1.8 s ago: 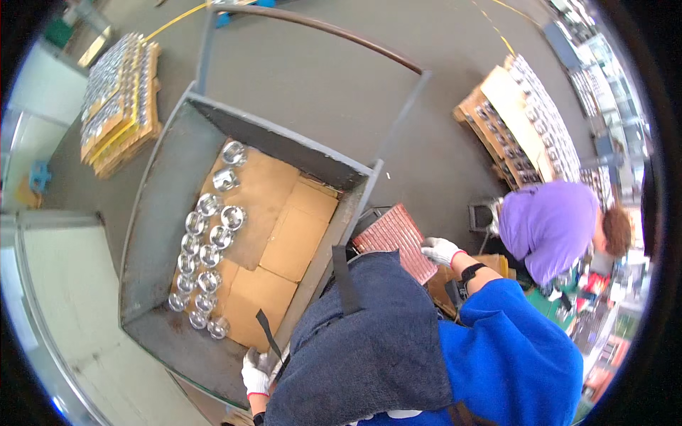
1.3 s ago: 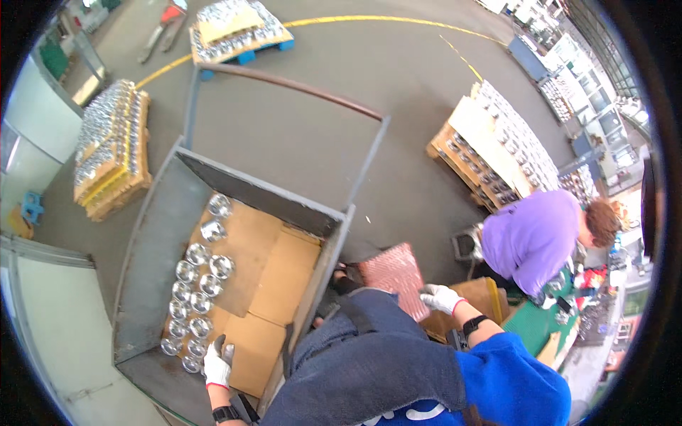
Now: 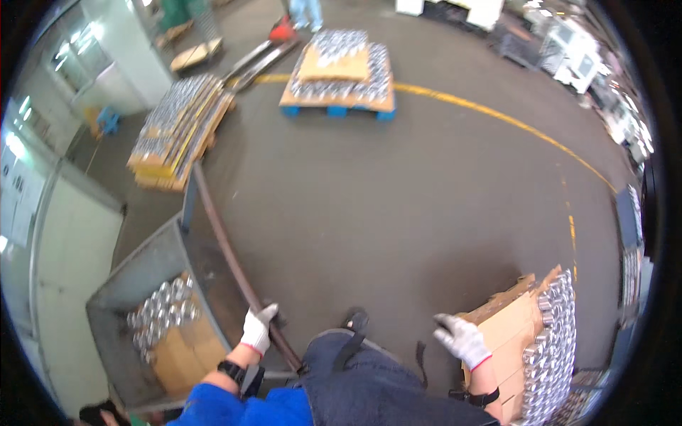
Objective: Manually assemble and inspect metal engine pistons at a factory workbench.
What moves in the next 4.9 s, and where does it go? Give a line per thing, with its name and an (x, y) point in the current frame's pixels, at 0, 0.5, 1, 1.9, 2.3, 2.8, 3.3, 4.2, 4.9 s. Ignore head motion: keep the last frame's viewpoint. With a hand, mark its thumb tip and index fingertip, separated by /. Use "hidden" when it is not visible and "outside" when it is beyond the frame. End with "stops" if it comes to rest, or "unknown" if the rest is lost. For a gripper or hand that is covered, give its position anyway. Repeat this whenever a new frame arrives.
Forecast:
gray metal cart: (170, 314) (170, 325) (173, 321) (165, 324) (193, 311) (244, 283) (300, 250) (388, 209) (430, 182)
left hand: (275, 307)/(268, 304) (270, 314)/(257, 315) (276, 312)/(262, 315) (278, 335)/(277, 337) (337, 324)/(334, 326) (420, 282)/(412, 286) (478, 252)/(472, 263) (520, 209)/(517, 218) (526, 191)/(522, 198)
right hand: (436, 332)/(438, 317) (430, 232)/(423, 221) (342, 202)/(329, 199) (231, 217)/(224, 219) (285, 202)/(272, 202) (333, 148)/(325, 149) (399, 133)/(396, 133) (455, 119)/(453, 119) (472, 109)/(469, 109)

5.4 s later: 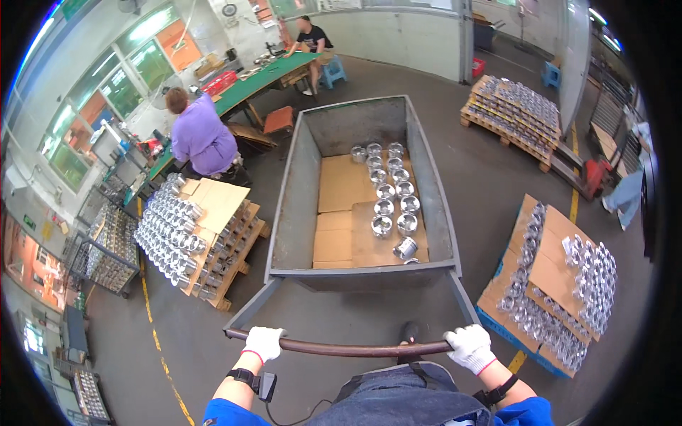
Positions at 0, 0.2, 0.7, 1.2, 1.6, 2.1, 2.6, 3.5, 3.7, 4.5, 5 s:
gray metal cart: (362, 197) (379, 217) (430, 239) (462, 223) (458, 199) (436, 153) (424, 128) (427, 104) (425, 103) (411, 87) (396, 109)
left hand: (278, 343)/(282, 334) (272, 359)/(274, 353) (308, 411)/(298, 398) (363, 401)/(358, 389) (451, 330)/(448, 309) (464, 281)/(461, 254) (452, 241)/(440, 231) (430, 155)/(416, 153) (435, 149)/(418, 146) (432, 120)/(420, 116) (424, 126)/(411, 127)
right hand: (449, 348)/(450, 341) (445, 361)/(446, 359) (473, 386)/(472, 386) (523, 325)/(524, 327) (518, 285)/(521, 264) (503, 247)/(505, 235) (533, 181)/(532, 181) (534, 121)/(531, 121) (529, 106)/(525, 105) (470, 100)/(474, 104) (450, 93)/(453, 99)

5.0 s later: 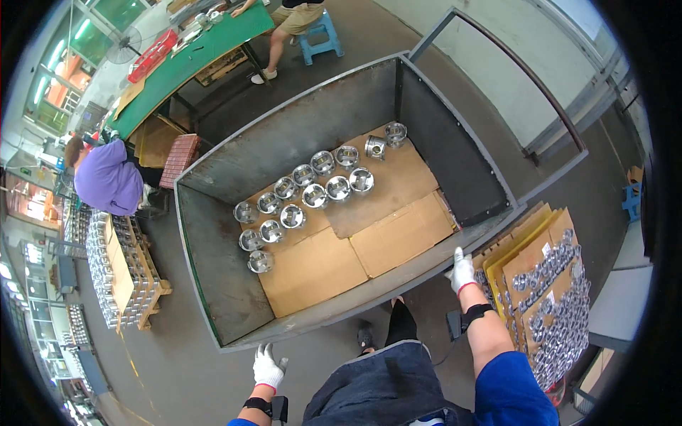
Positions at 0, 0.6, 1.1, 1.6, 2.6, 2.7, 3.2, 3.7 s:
gray metal cart: (336, 208) (306, 180) (291, 188) (291, 186) (261, 166) (261, 166) (258, 139) (282, 128)
left hand: (287, 360)/(270, 345) (256, 366)/(245, 355) (249, 418)/(248, 416) (228, 393)/(229, 394) (170, 255)/(171, 255) (162, 227)/(162, 226) (176, 172)/(180, 170) (243, 122)/(254, 116)
right hand: (458, 246)/(460, 248) (362, 226)/(378, 204) (288, 276)/(296, 253) (285, 279)/(292, 269) (222, 212)/(232, 209) (220, 206)/(230, 203) (248, 174)/(262, 172) (252, 180)/(267, 186)

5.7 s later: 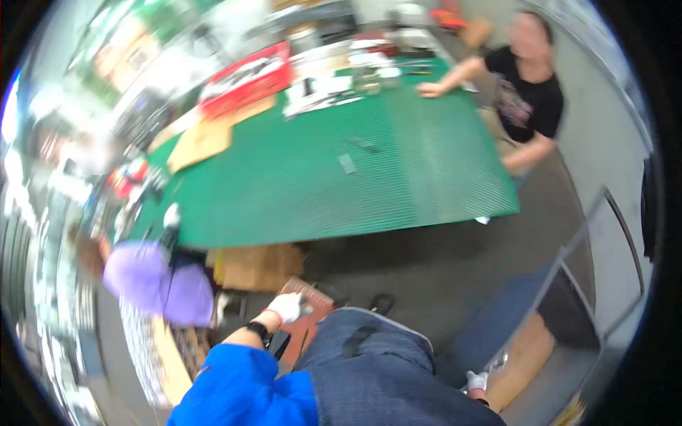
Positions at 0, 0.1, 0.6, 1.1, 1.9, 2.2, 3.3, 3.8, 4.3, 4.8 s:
gray metal cart: (527, 351) (518, 338) (471, 342) stops
stool with reddish woven seat: (306, 309) (293, 312) (286, 324) stops
silver piston: (517, 361) (517, 361) (517, 361) (517, 361) (517, 361) (517, 361) (517, 361) (493, 338) (518, 341) (518, 329)
silver piston: (538, 327) (538, 327) (538, 327) (538, 327) (538, 327) (538, 327) (538, 327) (538, 327) (538, 327) (512, 326)
silver piston: (501, 381) (501, 381) (501, 381) (501, 381) (501, 381) (501, 381) (501, 381) (501, 381) (501, 381) (499, 366)
silver piston: (485, 386) (485, 386) (485, 386) (485, 386) (485, 386) (485, 386) (485, 386) (465, 378) stops
left hand: (311, 310)/(304, 302) (299, 328)/(292, 322) outside (308, 424)/(310, 419) (289, 420)/(289, 415) (252, 360)/(252, 353) (507, 341)/(511, 335) (483, 325)/(484, 316) (502, 322)/(507, 324) (499, 305)/(503, 308)
right hand: (468, 369)/(482, 368) (479, 355)/(486, 352) (469, 331)/(486, 322) (457, 337)/(472, 326) (459, 383)/(466, 374) (439, 380)/(440, 373) (465, 383)/(464, 380) (455, 364)/(462, 369) (456, 370)/(465, 373) (469, 357)/(464, 369)

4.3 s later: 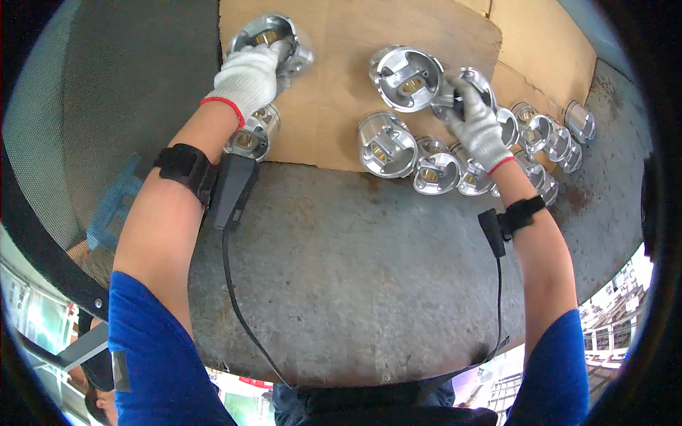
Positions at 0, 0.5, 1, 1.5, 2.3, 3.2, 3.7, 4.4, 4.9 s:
silver piston: (271, 49) (246, 75) (245, 76) (283, 113) (297, 408) (312, 395) (315, 394) hidden hidden
silver piston: (252, 132) (254, 126) (264, 127) (354, 234) outside (318, 411) (322, 402) hidden hidden
silver piston: (407, 79) (407, 77) (411, 110) (497, 299) outside (277, 392) (288, 384) stops
silver piston: (469, 94) (466, 99) (474, 107) (559, 257) outside (244, 388) (264, 379) stops
left hand: (281, 77)/(279, 49) (256, 125)/(255, 94) (264, 111)/(261, 105) (323, 151)/(331, 122) (326, 418)/(313, 414) (315, 395)/(311, 392) (322, 392)/(313, 390) outside (536, 207)/(516, 183)
right hand: (449, 110)/(450, 78) (408, 89)/(440, 69) (427, 111)/(443, 91) (518, 302)/(539, 263) outside (272, 400)/(267, 397) outside/(283, 423) (583, 384)/(599, 361) (585, 240)/(574, 215)

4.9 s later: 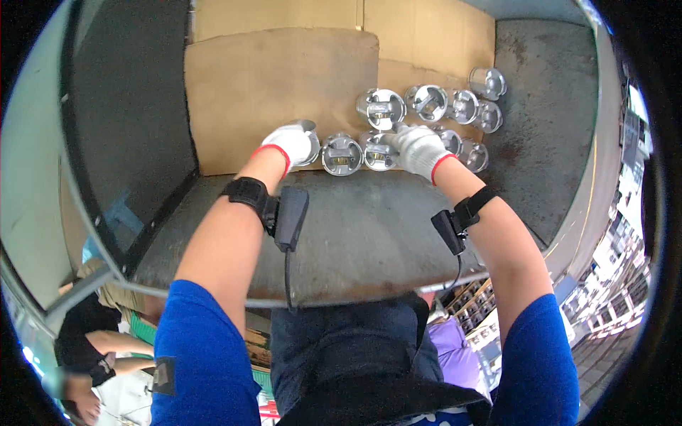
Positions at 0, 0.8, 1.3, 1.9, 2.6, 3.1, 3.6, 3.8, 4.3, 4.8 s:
silver piston: (303, 145) (318, 111) (326, 118) (253, 178) (306, 369) (336, 376) (341, 363) (319, 386) hidden hidden
silver piston: (341, 154) (340, 163) (342, 165) (356, 196) (330, 342) (340, 349) (351, 337) (332, 365) hidden hidden
silver piston: (383, 109) (390, 114) (403, 126) (490, 158) (283, 322) (277, 376) (284, 377) (284, 377) hidden hidden
silver piston: (379, 152) (379, 157) (392, 178) (467, 206) (343, 326) (300, 369) (299, 372) (299, 372) hidden hidden
left hand: (311, 136)/(310, 133) (340, 133)/(341, 120) (349, 139)/(341, 129) (326, 221)/(313, 201) (319, 360)/(310, 359) (334, 365)/(335, 368) (335, 356)/(336, 353) (318, 379)/(308, 382) (344, 335)/(334, 330) (415, 205)/(415, 178)
right hand: (399, 151)/(386, 141) (380, 139)/(376, 134) (393, 163)/(392, 156) (480, 198)/(477, 170) (333, 320)/(316, 315) (296, 371)/(293, 368) (296, 353)/(290, 351) (371, 322)/(361, 312) (490, 289)/(488, 277) (505, 252)/(504, 236)

